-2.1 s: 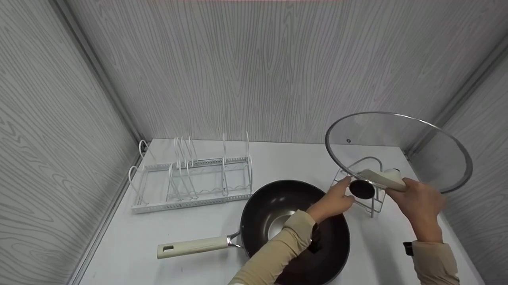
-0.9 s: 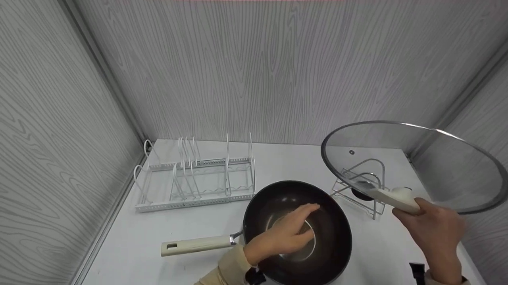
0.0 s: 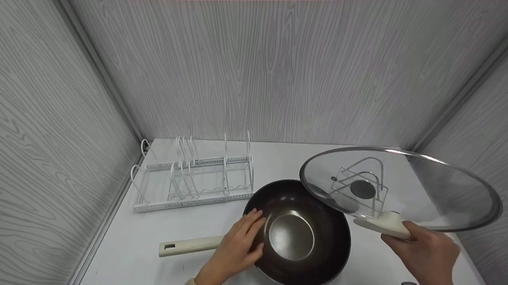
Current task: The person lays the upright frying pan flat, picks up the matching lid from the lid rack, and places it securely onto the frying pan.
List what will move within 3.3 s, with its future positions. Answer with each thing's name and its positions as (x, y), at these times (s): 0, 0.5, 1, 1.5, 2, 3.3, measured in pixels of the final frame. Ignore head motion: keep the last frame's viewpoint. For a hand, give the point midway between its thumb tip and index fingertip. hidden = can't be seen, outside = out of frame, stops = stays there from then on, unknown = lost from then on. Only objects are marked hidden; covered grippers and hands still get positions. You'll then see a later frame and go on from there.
glass pan lid with cream handle: (400, 188) (390, 199) (377, 206) (365, 207) (364, 205) (347, 205)
left hand: (260, 226) (230, 236) (222, 237) stops
right hand: (396, 233) (388, 243) (381, 250) (375, 250) (372, 247) (368, 233)

